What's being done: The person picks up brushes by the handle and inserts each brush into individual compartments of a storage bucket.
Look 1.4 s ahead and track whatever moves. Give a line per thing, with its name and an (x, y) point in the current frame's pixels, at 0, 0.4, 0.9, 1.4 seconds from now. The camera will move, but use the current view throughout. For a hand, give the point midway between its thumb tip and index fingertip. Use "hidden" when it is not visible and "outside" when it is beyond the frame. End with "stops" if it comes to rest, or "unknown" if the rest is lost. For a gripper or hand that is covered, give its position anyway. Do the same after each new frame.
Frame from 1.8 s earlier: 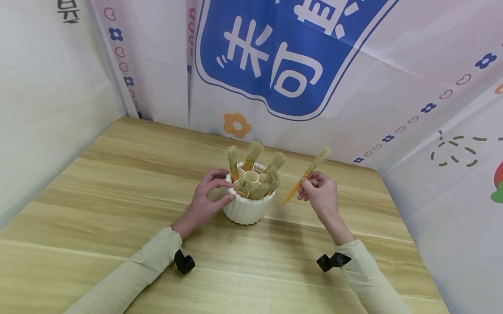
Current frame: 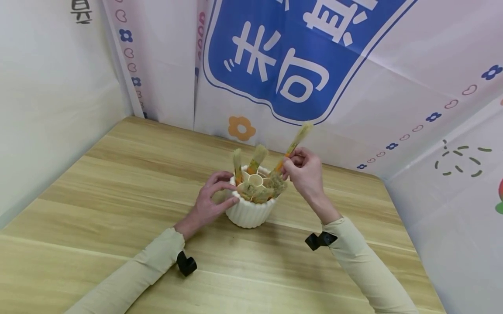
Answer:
brush with orange handle: (289, 152) (279, 152) (275, 153) hidden
right hand: (278, 160) (269, 159) (265, 160) unknown

